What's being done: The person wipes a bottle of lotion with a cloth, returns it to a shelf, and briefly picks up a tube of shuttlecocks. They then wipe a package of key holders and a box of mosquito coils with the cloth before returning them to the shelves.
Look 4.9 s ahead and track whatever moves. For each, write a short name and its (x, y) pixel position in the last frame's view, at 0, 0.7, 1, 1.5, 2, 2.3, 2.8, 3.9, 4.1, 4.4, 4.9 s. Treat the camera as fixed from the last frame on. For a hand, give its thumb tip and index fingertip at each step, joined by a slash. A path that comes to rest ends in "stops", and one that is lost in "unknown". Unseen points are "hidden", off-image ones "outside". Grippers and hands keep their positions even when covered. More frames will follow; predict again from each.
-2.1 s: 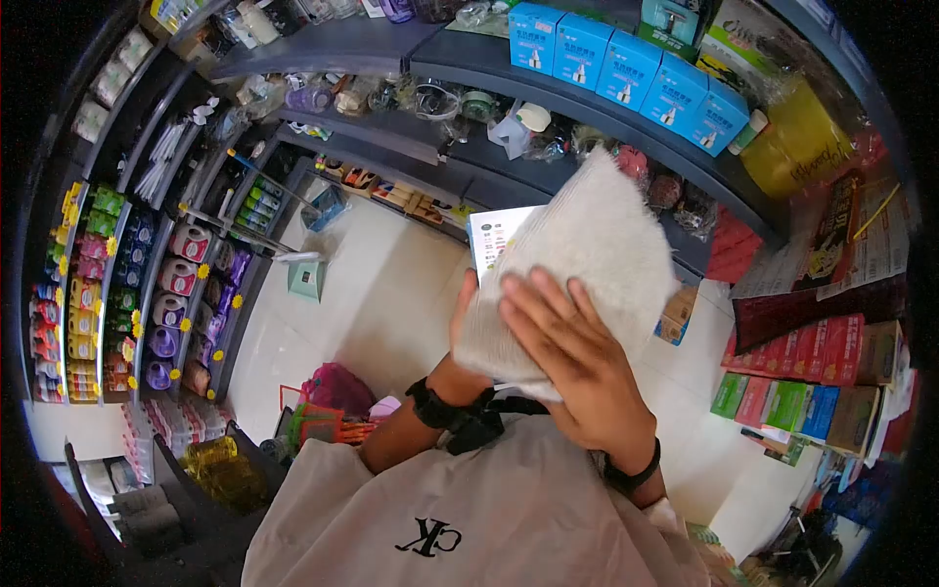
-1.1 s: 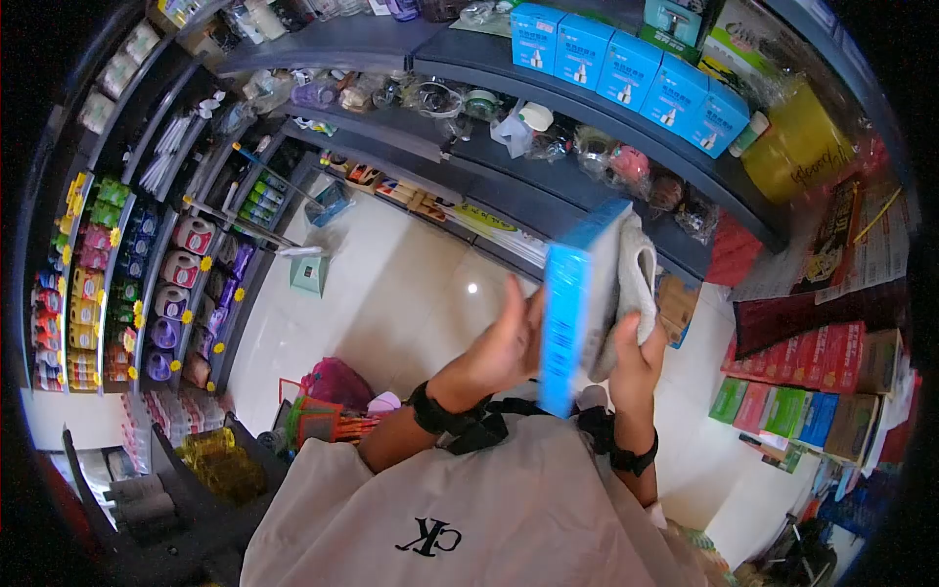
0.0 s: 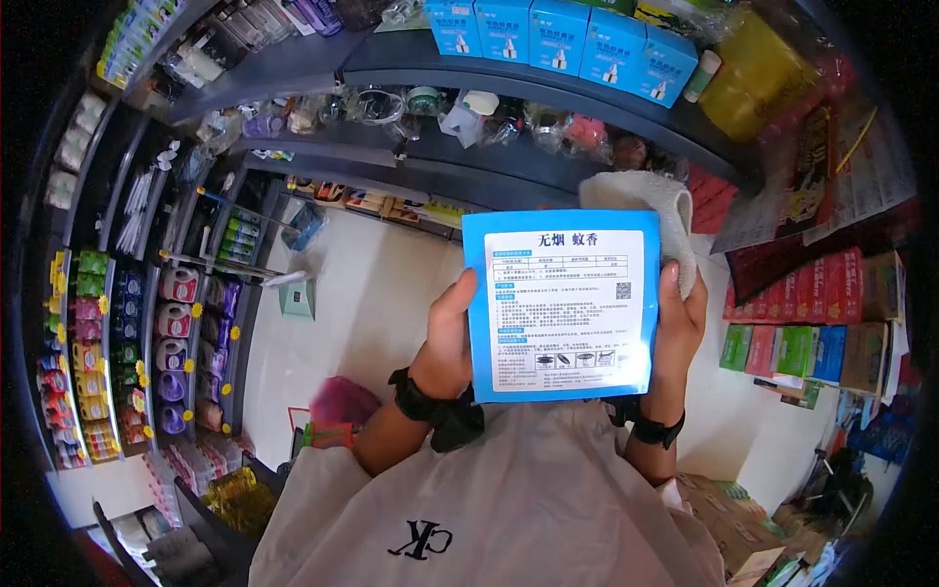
white cleaning cloth: (653, 208) (649, 297) (661, 312) (613, 283) (629, 311) (634, 330) (646, 352) (615, 354) (609, 355) (602, 335) (607, 334)
blue and white mosquito coil box: (562, 305) (513, 262) (512, 269) (517, 291) (520, 299) (526, 307) (538, 308) (517, 280) (514, 279) (509, 274) (512, 286)
left hand: (471, 266)/(531, 252) (404, 254)/(473, 210) (404, 272)/(462, 200) (408, 299)/(479, 197) (403, 301)/(478, 199) (410, 312)/(472, 211) (409, 307)/(483, 207) (393, 300)/(446, 214) (392, 305)/(446, 215) (392, 302)/(443, 221) (417, 325)/(463, 219)
right hand: (670, 262)/(663, 225) (641, 334)/(641, 285) (669, 338)/(672, 294) (608, 354)/(635, 268) (618, 377)/(640, 281) (629, 389)/(640, 311) (647, 405)/(652, 342) (613, 413)/(628, 340) (603, 409)/(621, 337) (595, 409)/(614, 332) (598, 399)/(619, 314)

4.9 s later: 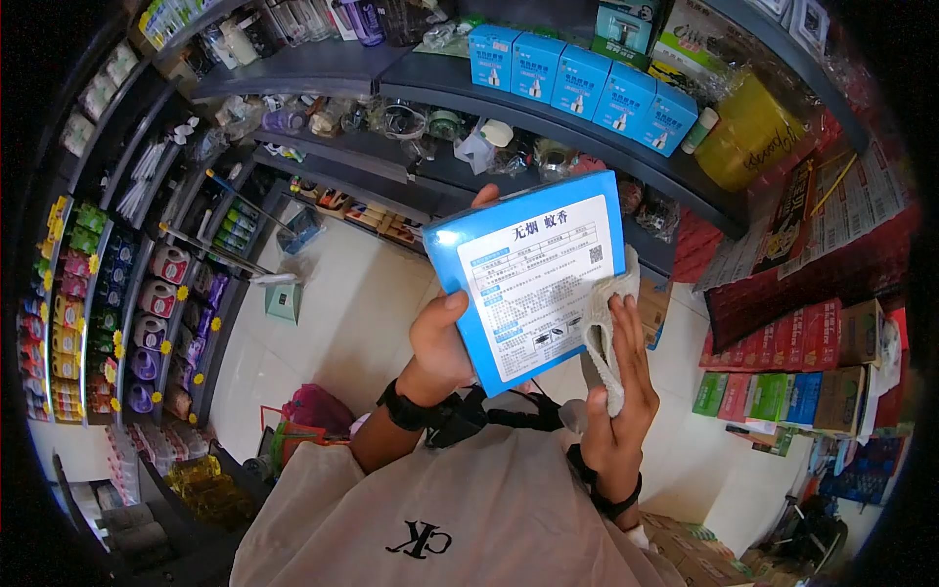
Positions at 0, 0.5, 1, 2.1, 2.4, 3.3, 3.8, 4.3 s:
white cleaning cloth: (606, 326) (611, 323) (619, 319) (573, 289) (572, 259) (517, 236) (519, 237) (536, 338)
blue and white mosquito coil box: (530, 280) (538, 284) (545, 288) (515, 288) (516, 280) (480, 237) (450, 235) (447, 266)
right hand: (597, 380)/(616, 312) (601, 374)/(619, 304) (609, 367)/(632, 290) (569, 327)/(582, 261) (564, 289)/(580, 233) (490, 338)/(459, 282) (464, 336)/(439, 265) (534, 306)/(542, 288)

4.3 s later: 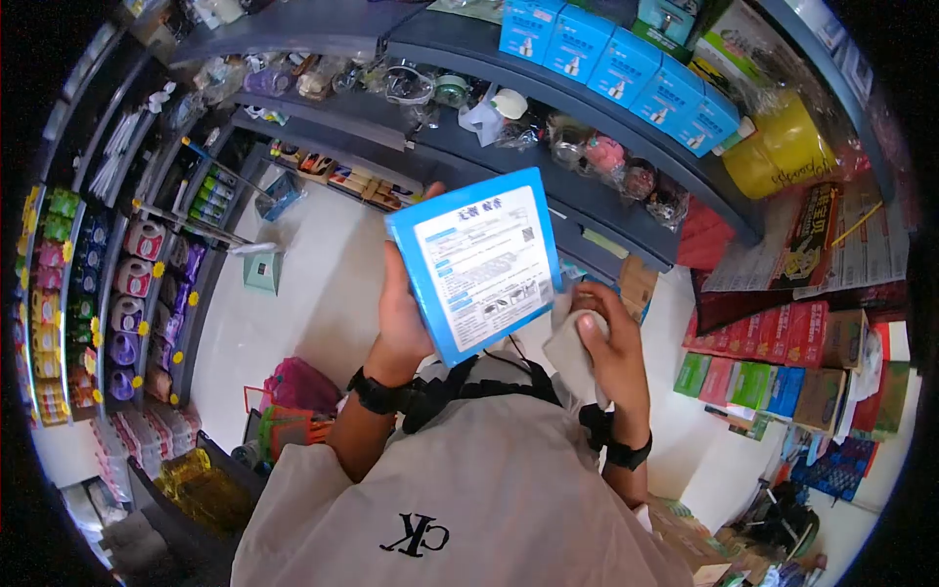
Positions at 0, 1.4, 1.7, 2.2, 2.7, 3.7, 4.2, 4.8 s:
white cleaning cloth: (575, 349) (499, 239) (512, 232) (543, 208) (543, 217) (482, 285) (450, 229) (442, 227)
blue and white mosquito coil box: (478, 264) (475, 210) (487, 200) stops
blue and white mosquito coil box: hidden (543, 196) (543, 196) (540, 193) (543, 197) (453, 299) (406, 255) (415, 261)
left hand: (375, 236)/(443, 200) (455, 223)/(449, 211) (464, 209)/(460, 201) (467, 233)/(468, 234) (486, 295)/(487, 296) (406, 323)/(446, 300) (347, 292)/(387, 266) (359, 308)/(394, 274)
right hand: (578, 316)/(581, 293) (494, 224)/(494, 227) (503, 212)/(507, 217) (535, 192)/(549, 189) (535, 199)/(549, 195) (474, 264)/(474, 243) (447, 297)/(437, 254) (467, 285)/(445, 231)

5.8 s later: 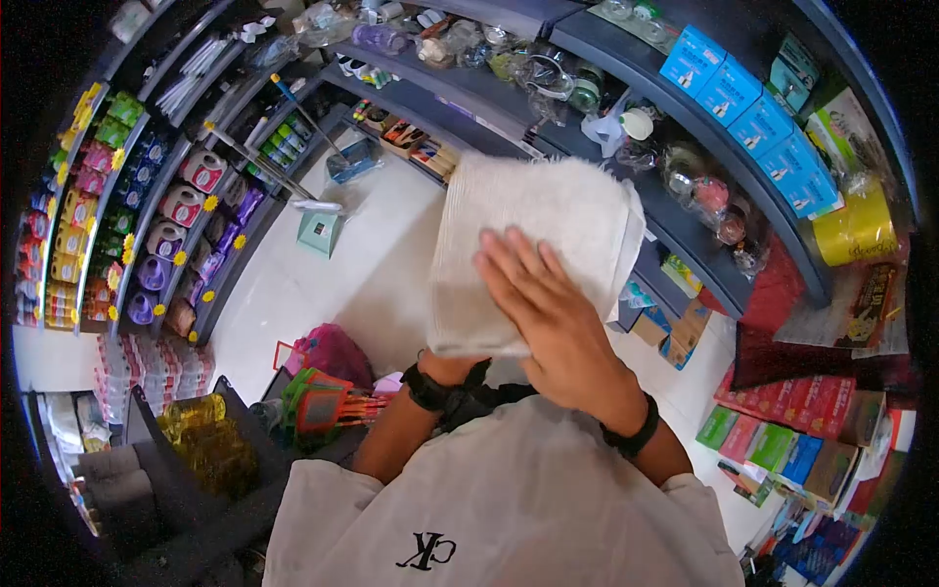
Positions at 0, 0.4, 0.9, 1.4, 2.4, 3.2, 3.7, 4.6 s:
white cleaning cloth: (531, 247) (544, 230) (571, 244) (615, 233) (553, 298) (597, 302) (545, 304) (546, 318)
blue and white mosquito coil box: (536, 264) (511, 303) (529, 290) (547, 306) (484, 263) (517, 291) (475, 293) (478, 308)
left hand: (457, 254)/(516, 248) (453, 270)/(515, 262) (443, 286)/(518, 254) (537, 343)/(482, 223) (470, 277)/(483, 248) (449, 347)/(510, 280) (424, 355)/(471, 288) (437, 365)/(484, 304)
right hand: (536, 329)/(499, 252) (551, 309)/(520, 220) (580, 307)/(566, 262) (618, 299)/(590, 262) (596, 392)/(559, 320) (599, 348)/(626, 258) (553, 390)/(520, 313) (544, 432)/(510, 375)

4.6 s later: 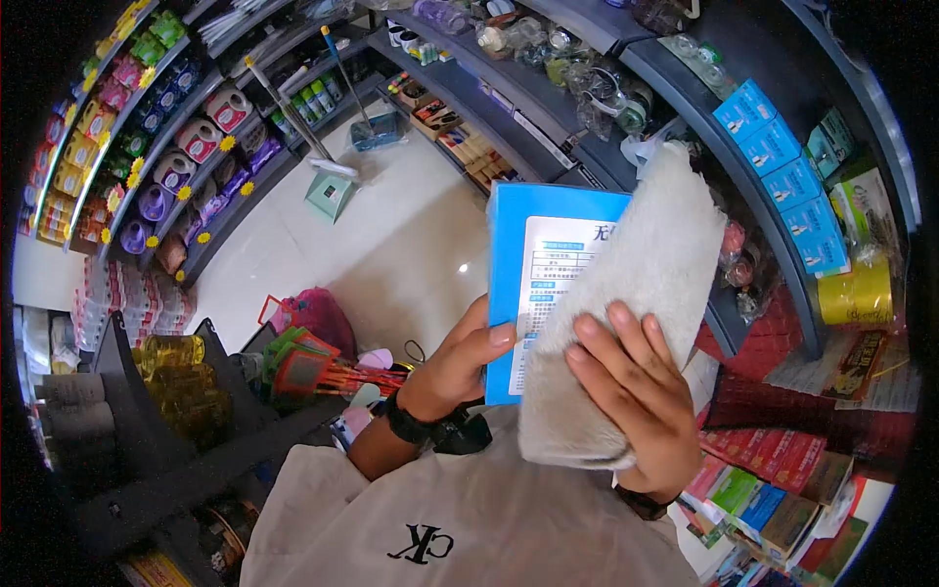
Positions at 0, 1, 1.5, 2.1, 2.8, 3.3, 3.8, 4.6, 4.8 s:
white cleaning cloth: (624, 301) (684, 353) (688, 342) (689, 336) (688, 311) (683, 295) (655, 283) (684, 280) (640, 263)
blue and white mosquito coil box: (550, 282) (614, 301) (619, 297) (615, 292) (608, 287) (606, 290) (585, 292) (604, 293) (561, 287)
left hand: (505, 331)/(548, 281) (523, 340)/(575, 284) (533, 323)/(583, 284) (524, 314)/(581, 280) (542, 302)/(593, 272) (551, 308)/(593, 277) (541, 300)/(582, 278) (516, 270)/(593, 270) (525, 278)/(575, 271)
right hand: (600, 414)/(582, 350) (651, 437)/(662, 384) (660, 422)/(672, 379) (684, 422)/(674, 361) (695, 381)/(680, 308) (683, 359)/(672, 292) (617, 366)/(629, 284) (663, 344)/(679, 266) (599, 366)/(603, 275)

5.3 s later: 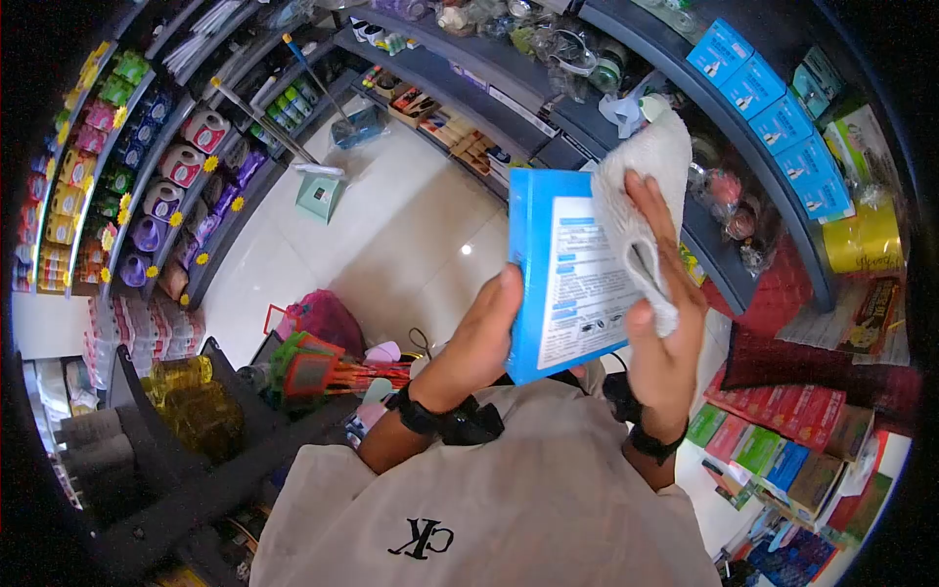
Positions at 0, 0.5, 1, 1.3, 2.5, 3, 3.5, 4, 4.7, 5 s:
white cleaning cloth: (643, 213) (665, 287) (694, 246) (687, 239) (582, 352) (578, 270) (596, 239) (656, 241) (638, 266) (665, 283)
blue and white mosquito coil box: (569, 273) (572, 297) (598, 297) (582, 276) (557, 253) (586, 203) (596, 184) stops
blue and white mosquito coil box: hidden hidden hidden hidden hidden (637, 197) (637, 197) (636, 194) (611, 220) (603, 207)
left hand: (499, 259)/(570, 259) (559, 310)/(569, 246) (591, 310)/(529, 209) (543, 247)/(532, 235) (539, 251)/(526, 226) (568, 221)/(560, 190) (578, 190)/(582, 170) (532, 282)/(532, 266) (536, 281)/(529, 255) (581, 279)/(594, 261)
right hand: (617, 311)/(621, 206) (662, 367)/(657, 299) (726, 324)/(685, 261) (707, 304)/(693, 269) (595, 298)/(585, 290) (594, 236)/(593, 234) (598, 216)/(604, 215) (655, 220)/(666, 213) (641, 260)/(644, 247) (649, 257)/(648, 236)

